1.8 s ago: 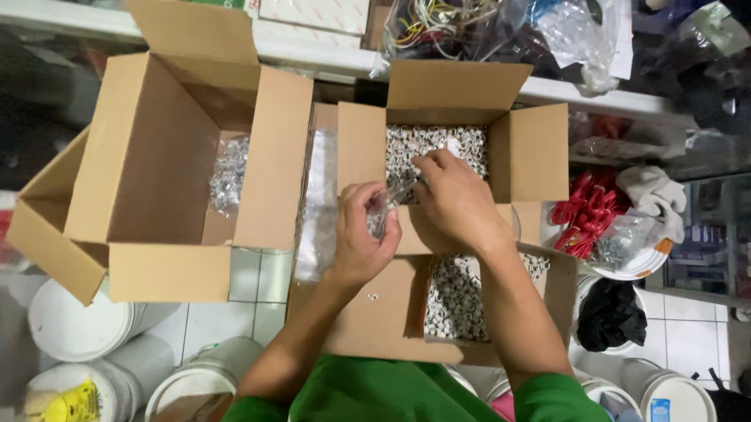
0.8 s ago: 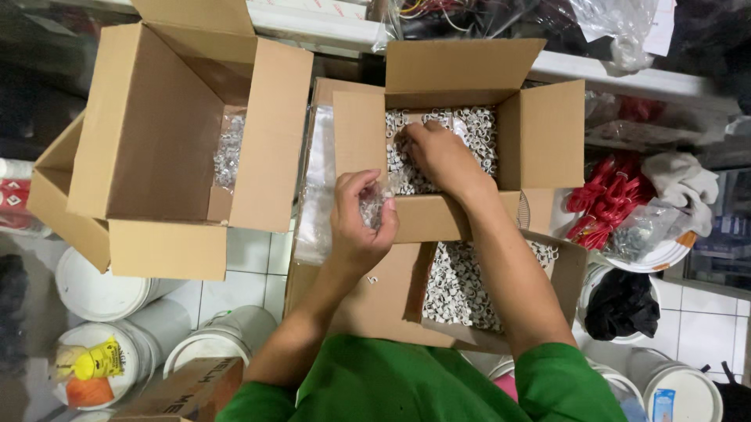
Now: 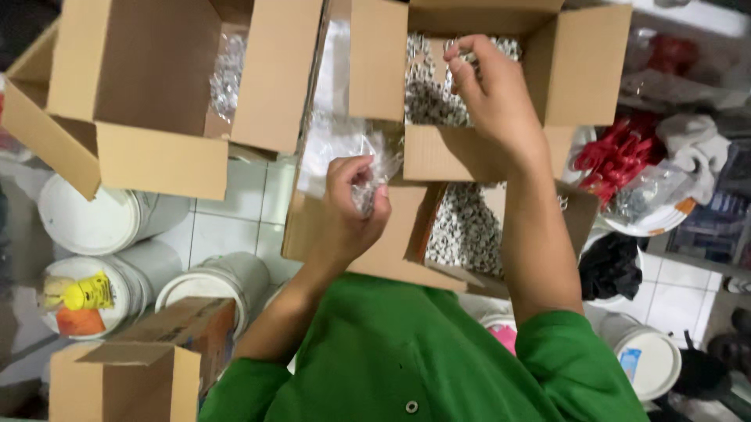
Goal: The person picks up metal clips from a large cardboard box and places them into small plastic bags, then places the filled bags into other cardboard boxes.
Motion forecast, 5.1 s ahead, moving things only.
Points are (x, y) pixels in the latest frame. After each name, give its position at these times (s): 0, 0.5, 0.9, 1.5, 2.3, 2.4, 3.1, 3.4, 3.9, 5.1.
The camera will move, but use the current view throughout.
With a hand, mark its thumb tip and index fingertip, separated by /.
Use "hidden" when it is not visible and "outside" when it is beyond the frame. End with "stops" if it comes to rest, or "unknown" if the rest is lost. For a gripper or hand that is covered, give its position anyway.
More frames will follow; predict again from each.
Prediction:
small clear plastic bag: (366, 191) (333, 221) (337, 218) (340, 214) (334, 216) (335, 217) (350, 201) (352, 198) (342, 201) (336, 212)
open cardboard box of clips: (479, 76) (479, 76) (479, 76) (479, 76) (479, 76) (479, 76) (476, 87) (483, 89) (467, 98) (467, 98)
handful of small white clips: (461, 61) (323, 208) (325, 199) (321, 206) (310, 218) stops
left hand: (381, 190)/(364, 159) (342, 221)/(328, 200) (344, 220)/(334, 196) (348, 218)/(337, 192) (344, 217)/(332, 192) (345, 217)/(332, 192) (360, 204)/(348, 178) (361, 203)/(349, 176) (350, 204)/(338, 178) (350, 220)/(325, 186)
right hand: (451, 61)/(451, 56) (365, 195)/(365, 183) (368, 198)/(362, 184) (364, 208)/(360, 183) (393, 236)/(393, 229) (387, 235)/(388, 229) (405, 154)/(401, 128) (410, 143)/(408, 117) (396, 185)/(388, 162) (372, 194)/(369, 187)

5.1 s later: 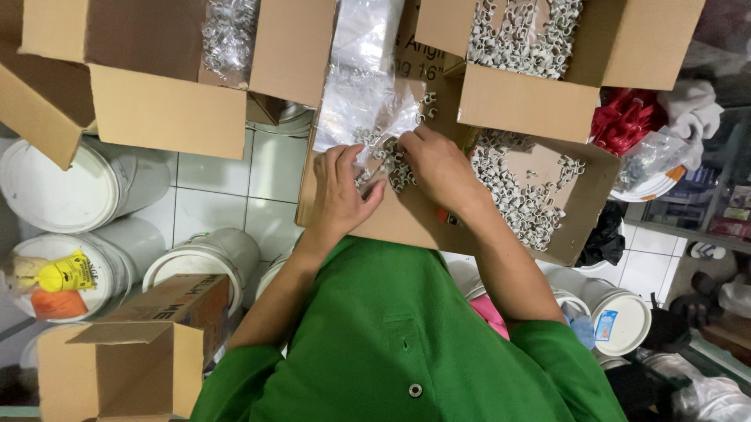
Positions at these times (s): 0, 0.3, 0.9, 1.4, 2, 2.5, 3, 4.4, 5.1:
small clear plastic bag: (367, 172) (366, 174) (370, 171) (366, 176) (366, 174) (365, 173) (366, 174) (405, 181) (407, 188)
left hand: (380, 182)/(358, 143) (378, 182)/(357, 145) (381, 184)/(357, 144) (376, 185)/(355, 145) (378, 179)/(357, 144) (378, 179)/(357, 144) (379, 184)/(357, 145) (393, 166)/(398, 162) (379, 176)/(383, 173)
right hand: (407, 155)/(404, 147) (406, 156)/(402, 149) (399, 161)/(402, 153) (381, 170)/(373, 160) (409, 143)/(403, 137) (401, 161)/(401, 152) (388, 159)/(389, 150) (428, 195)/(423, 193) (431, 184)/(444, 169)

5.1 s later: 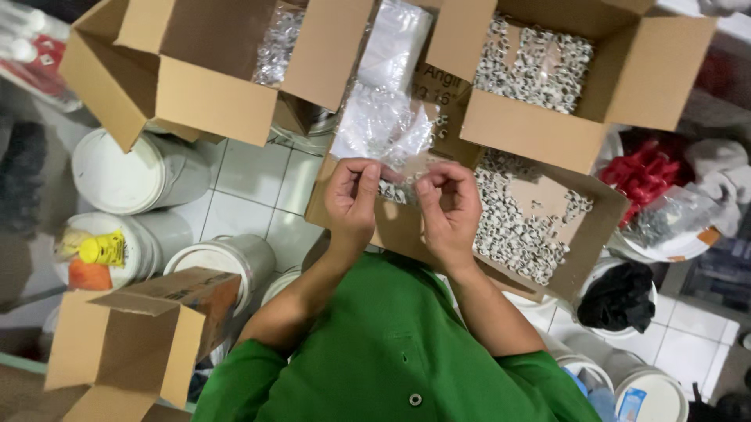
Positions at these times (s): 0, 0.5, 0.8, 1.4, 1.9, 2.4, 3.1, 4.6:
small clear plastic bag: (399, 184) (309, 141) (264, 89) (235, 45) (162, 41) outside outside outside
left hand: (373, 169)/(378, 168) (276, 124)/(264, 91) (241, 89)/(250, 69) (202, 40)/(189, 28) (142, 36)/(130, 15) outside outside outside
right hand: (422, 183)/(435, 170) (341, 141)/(336, 141) (295, 107)/(292, 85) (267, 73)/(267, 63) (185, 54)/(205, 32) outside outside outside

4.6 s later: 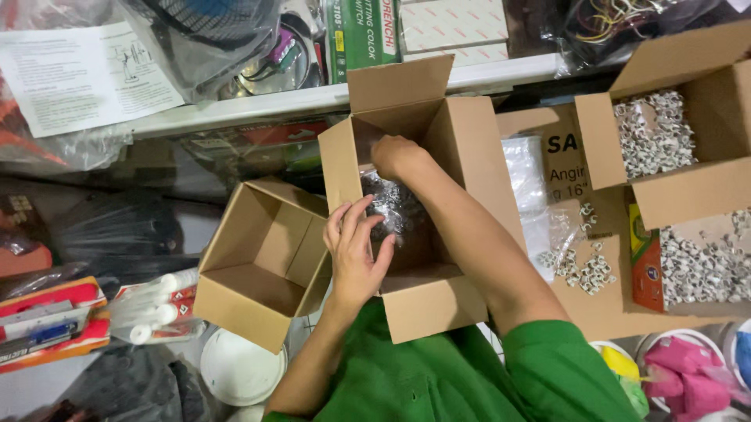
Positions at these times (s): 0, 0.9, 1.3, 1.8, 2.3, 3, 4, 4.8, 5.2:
small clear plastic bag: hidden hidden (623, 244) (623, 244) (623, 244) (623, 244) (645, 237) (673, 342) (663, 338)
left hand: (392, 240)/(381, 220) (514, 337)/(516, 311) (631, 363)/(641, 334) (608, 338)/(616, 302) (616, 317)/(612, 279) (623, 312)/(614, 275) (645, 316)/(628, 272) (727, 359)/(721, 331) (664, 329)/(654, 324)
right hand: (391, 165)/(387, 162) (580, 332)/(574, 306) (662, 340)/(658, 330) (669, 322)/(675, 306) (663, 287)/(678, 260) (661, 265)/(664, 253) (668, 251)/(668, 248) (717, 345)/(719, 326) (736, 339)/(731, 325)

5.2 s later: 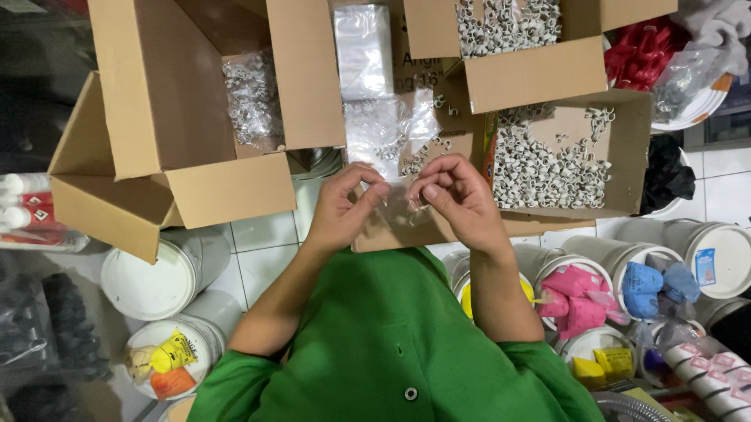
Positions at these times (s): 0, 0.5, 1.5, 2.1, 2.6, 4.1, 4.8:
small clear plastic bag: (401, 204) (392, 197) (388, 205) (400, 204) (381, 203) (396, 218) (386, 212)
left hand: (383, 190)/(381, 187) (376, 185)/(370, 184) (381, 194)/(382, 184) (366, 196)/(369, 193) (349, 184)/(365, 195) (400, 228)/(395, 168) (382, 210)/(375, 179)
right hand: (428, 189)/(427, 175) (413, 202)/(410, 182) (398, 216)/(403, 204) (413, 207)/(411, 197) (402, 225)/(398, 214) (411, 211)/(402, 205) (401, 211)/(393, 203)

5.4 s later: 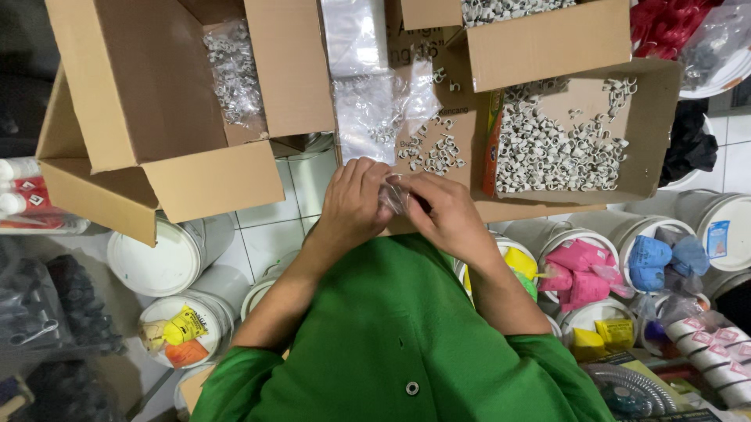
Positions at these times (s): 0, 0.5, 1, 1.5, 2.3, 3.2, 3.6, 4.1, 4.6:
small clear plastic bag: (392, 195) (372, 186) (372, 188) (374, 188) (385, 189) (389, 185) (382, 180) (380, 179) (391, 178)
left hand: (386, 194)/(385, 165) (363, 189)/(358, 158) (364, 191)/(360, 161) (366, 191)/(361, 160) (381, 191)/(374, 158) (386, 187)/(377, 158) (377, 186)/(367, 156) (376, 186)/(366, 155) (383, 187)/(376, 156)
right hand: (406, 198)/(395, 178) (451, 164)/(450, 138) (419, 154)/(417, 137) (424, 153)/(423, 142) (421, 178)/(420, 169) (414, 183)/(407, 168) (424, 154)/(422, 137) (414, 157)/(415, 144) (415, 176)/(414, 162)

